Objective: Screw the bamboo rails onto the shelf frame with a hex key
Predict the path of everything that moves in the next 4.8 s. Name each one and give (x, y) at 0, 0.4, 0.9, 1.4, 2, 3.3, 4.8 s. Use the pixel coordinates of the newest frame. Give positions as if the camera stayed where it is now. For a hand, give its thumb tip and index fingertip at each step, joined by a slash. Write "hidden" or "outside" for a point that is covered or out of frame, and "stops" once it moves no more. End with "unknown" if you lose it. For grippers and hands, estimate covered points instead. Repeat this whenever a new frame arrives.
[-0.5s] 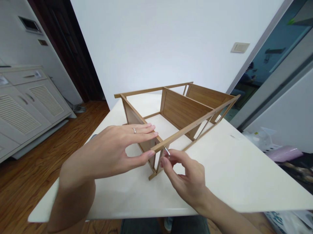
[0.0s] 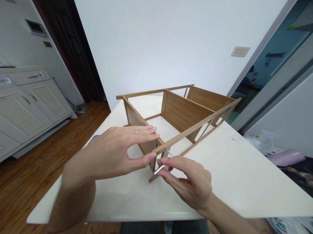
silver L-shaped hex key: (165, 164) (174, 153) (167, 160) (173, 152) (170, 155) (164, 158) (166, 159)
right hand: (156, 173)/(161, 162) (181, 142)/(180, 141) (161, 171)/(159, 169) (174, 157)/(169, 139) (170, 172)/(167, 160) (165, 169)/(154, 162) (154, 170)/(161, 170)

